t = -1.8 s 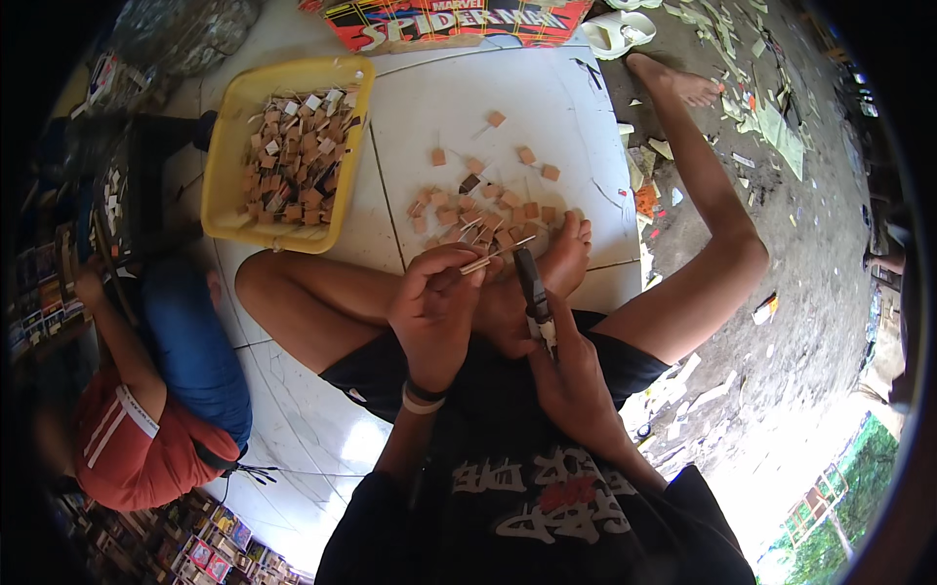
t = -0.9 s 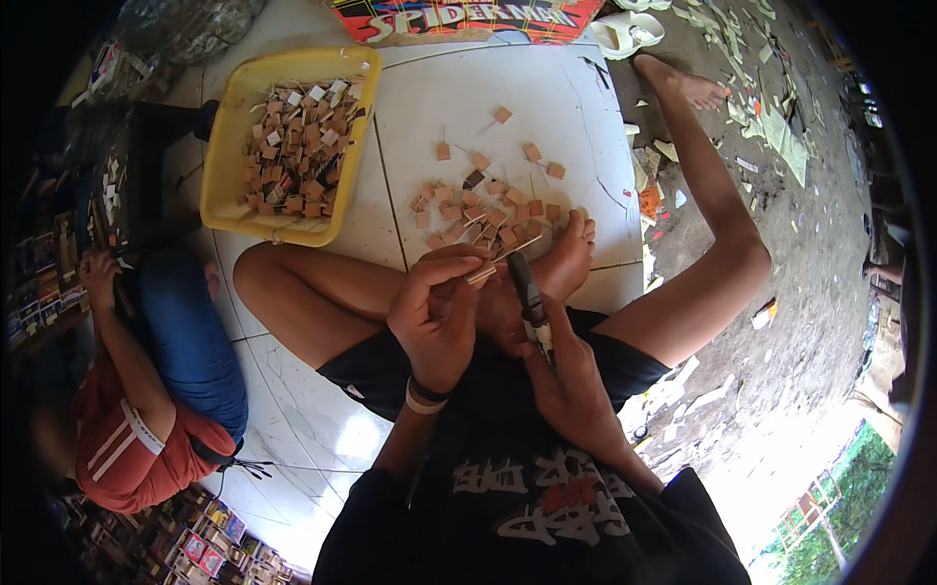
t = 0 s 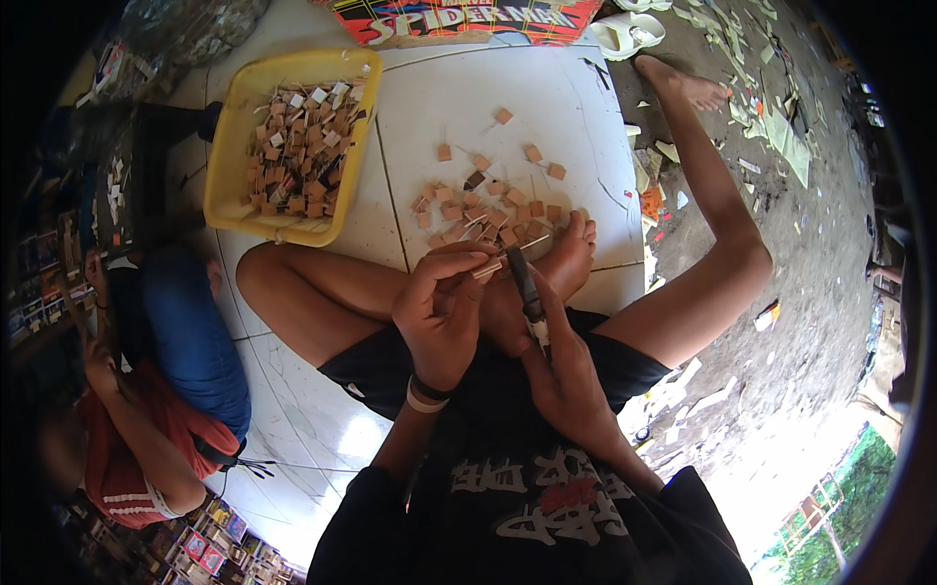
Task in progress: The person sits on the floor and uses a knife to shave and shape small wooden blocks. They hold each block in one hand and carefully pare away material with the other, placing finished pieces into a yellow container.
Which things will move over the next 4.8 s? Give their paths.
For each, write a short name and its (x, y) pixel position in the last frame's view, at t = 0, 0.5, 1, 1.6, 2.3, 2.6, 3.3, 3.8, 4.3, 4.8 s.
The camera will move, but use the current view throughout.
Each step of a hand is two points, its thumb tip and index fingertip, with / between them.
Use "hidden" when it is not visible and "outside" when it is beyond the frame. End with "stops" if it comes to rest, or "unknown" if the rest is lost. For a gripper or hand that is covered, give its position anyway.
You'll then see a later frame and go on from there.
pliers with worn white handles: (531, 301) (517, 316) (521, 333) (512, 323) (543, 307) (534, 316) (516, 319) (524, 333) (533, 321) (536, 319)
small wooden block with pin: (486, 268) (474, 287) (484, 299) (470, 287) (438, 248) (449, 257) (438, 254) (456, 260) (448, 254) (501, 269)
left hand: (483, 272)/(479, 255) (482, 284)/(471, 272) (514, 313)/(487, 282) (472, 277)/(470, 262) (440, 257)/(440, 227) (452, 265)/(457, 239) (445, 264)/(442, 235) (480, 282)/(486, 242) (451, 270)/(450, 236) (497, 277)/(503, 253)
right hand: (527, 339)/(537, 267) (510, 362)/(520, 284) (511, 374)/(527, 307) (515, 372)/(523, 303) (542, 358)/(551, 295) (532, 368)/(538, 301) (515, 369)/(527, 302) (528, 419)/(517, 321) (536, 394)/(532, 308) (548, 406)/(529, 316)

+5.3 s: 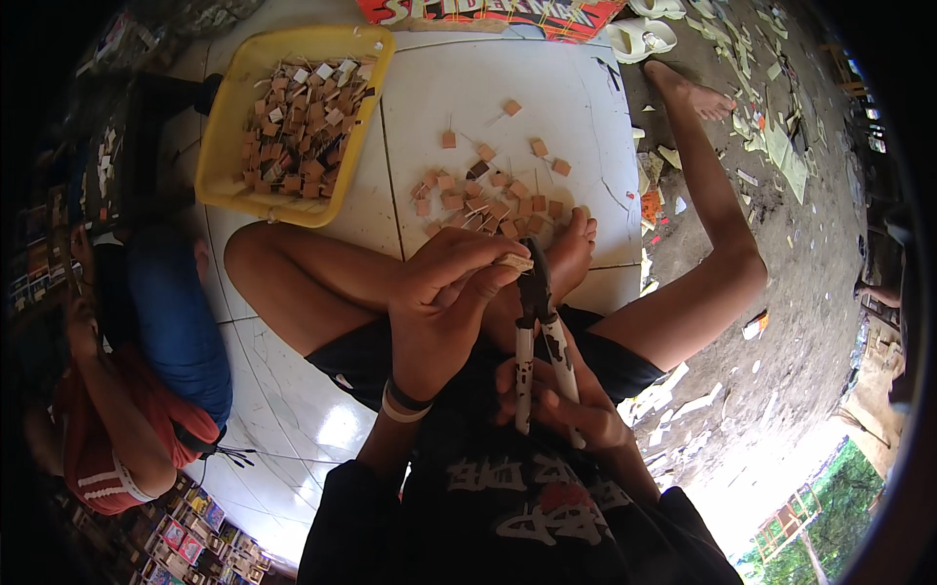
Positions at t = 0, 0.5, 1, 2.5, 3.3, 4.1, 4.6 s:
pliers with worn white handles: (537, 313) (538, 320) (528, 321) (573, 320) (585, 281) (546, 289) (545, 289)
small wooden block with pin: (515, 262) (521, 272) (514, 282) (496, 113) (474, 78) stops
small wooden block with pin: (448, 139) (448, 139) (448, 139) hidden (427, 157) (492, 225) (492, 229)
left hand: (506, 270)/(516, 243) (510, 274)/(522, 251) (506, 283)/(515, 263) (504, 126)/(480, 104) (444, 150)/(440, 136) (501, 228)/(497, 199) (496, 230)/(501, 205)
right hand: (547, 397)/(527, 314) (543, 397)/(520, 322) (520, 381)/(500, 380) (568, 349)/(559, 329) (574, 335)/(573, 293) (538, 357)/(554, 291) (539, 355)/(556, 289)

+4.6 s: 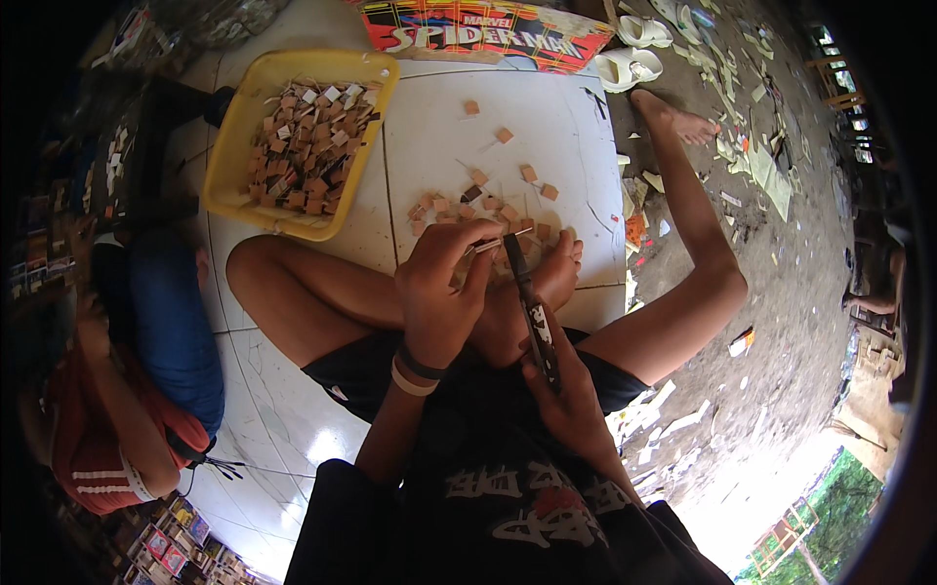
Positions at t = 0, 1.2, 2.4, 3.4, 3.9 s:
pliers with worn white handles: (533, 304) (521, 308) (520, 316) (519, 337) (532, 326)
small wooden block with pin: (485, 244) (478, 239) (464, 235) (474, 240) (503, 258)
left hand: (488, 247)/(493, 223) (484, 243)/(489, 223) (469, 241)/(470, 231) (489, 265)/(493, 246) (498, 274)/(506, 251)
right hand: (527, 367)/(544, 304) (516, 380)/(523, 315) (521, 371)/(530, 307) (528, 411)/(505, 347) (534, 396)/(535, 326)

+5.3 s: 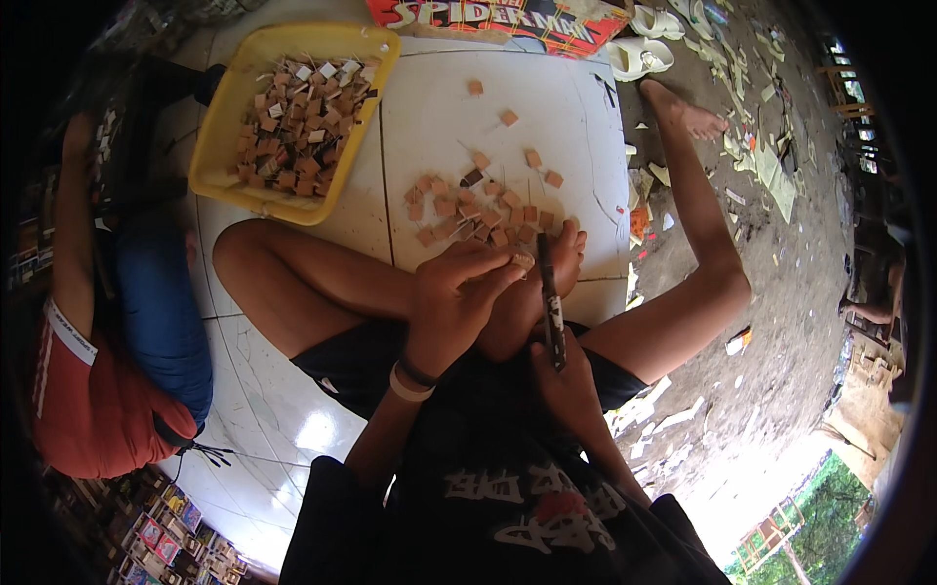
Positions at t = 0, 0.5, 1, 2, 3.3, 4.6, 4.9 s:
pliers with worn white handles: (552, 300) (571, 296) (545, 292) (534, 297) (533, 309) (529, 323) (537, 317)
small wooden block with pin: (523, 260) (483, 51) stops
small wooden block with pin: hidden hidden (461, 211) (491, 231) (477, 222) (492, 231) (512, 248)
left hand: (509, 269)/(514, 251) (438, 185)/(435, 170) (468, 215)/(471, 199) (489, 237)/(495, 217) (478, 233)/(479, 212) (475, 229)/(483, 212) (506, 249)/(510, 230)
right hand: (534, 345)/(545, 330) (552, 336)/(548, 325) (537, 344)/(535, 326) (524, 350)/(528, 333) (527, 362)/(543, 294) (531, 392)/(510, 346) (542, 386)/(519, 342)

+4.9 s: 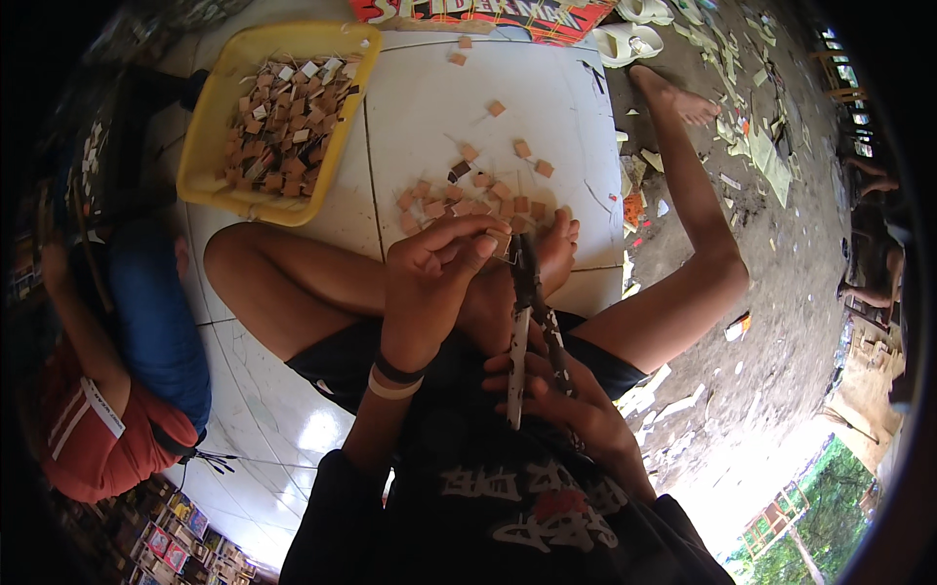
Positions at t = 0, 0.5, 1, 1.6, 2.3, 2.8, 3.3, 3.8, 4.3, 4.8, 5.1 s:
pliers with worn white handles: (530, 310) (531, 313) (532, 313) (550, 299) (560, 289) (528, 299) (534, 296) (535, 297) (531, 299) (524, 303) (518, 297)
small wooden block with pin: (498, 241) (504, 247) (504, 252) (519, 266) (474, 57) stops
small wooden block with pin: hidden hidden hidden hidden hidden (451, 198) (489, 225) (495, 228) (491, 231) (483, 233) (478, 239)
left hand: (495, 242)/(498, 222) (497, 249)/(505, 229) (493, 255)/(504, 234) (505, 264)/(515, 252) (447, 205)/(453, 183) (451, 204)/(460, 182) (499, 236)/(486, 212) (503, 239)/(489, 217) (499, 241)/(492, 212) (488, 238)/(481, 211) (481, 243)/(478, 220)
right hand: (537, 381)/(513, 336) (533, 385)/(509, 349) (528, 389)/(513, 340) (531, 345)/(545, 324) (540, 339)/(540, 319) (515, 360)/(518, 314) (516, 355)/(516, 313) (520, 351)/(527, 310) (514, 358)/(520, 308) (504, 374)/(502, 326) (527, 355)/(541, 282)

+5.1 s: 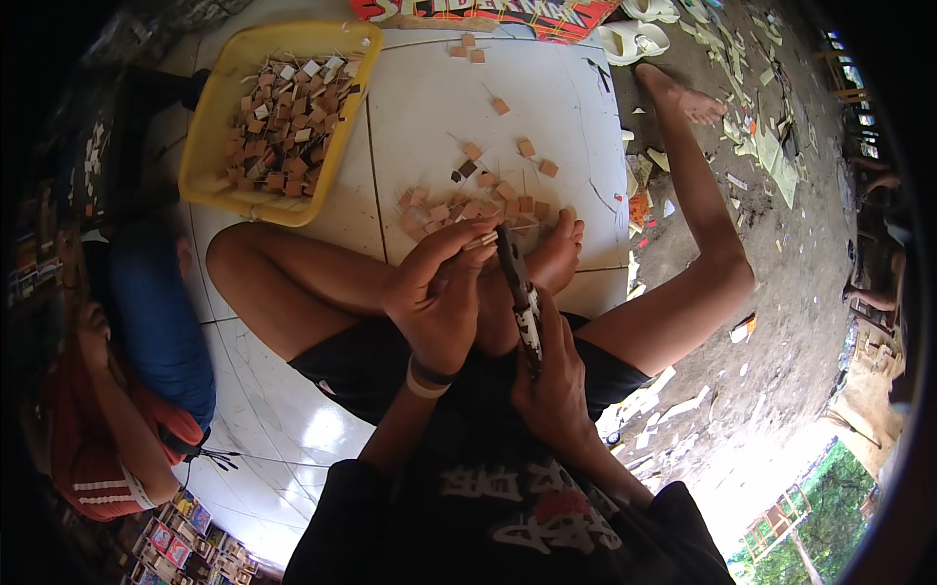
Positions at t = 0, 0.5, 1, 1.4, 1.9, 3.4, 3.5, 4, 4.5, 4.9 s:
pliers with worn white handles: (521, 298) (519, 300) (544, 302) (530, 308) (524, 308) (532, 320) (531, 323) (523, 325) (521, 326) (520, 346)
small wooden block with pin: (480, 241) (481, 244) (449, 218) (462, 228) (488, 246) (460, 243) (462, 245) (457, 254) (446, 254) (455, 265)
left hand: (483, 245)/(481, 222) (478, 245)/(479, 225) (453, 221)/(455, 207) (464, 230)/(468, 214) (492, 258)/(487, 229) (466, 243)/(465, 226) (465, 245)/(468, 232) (493, 269)/(466, 226) (481, 267)/(453, 228) (486, 278)/(487, 233)
right hand: (530, 357)/(544, 284) (529, 357)/(545, 288) (534, 348)/(554, 284) (526, 359)/(544, 291) (522, 358)/(543, 291) (529, 369)/(543, 302) (525, 372)/(541, 304) (519, 371)/(536, 303) (517, 373)/(533, 302) (518, 414)/(499, 384)

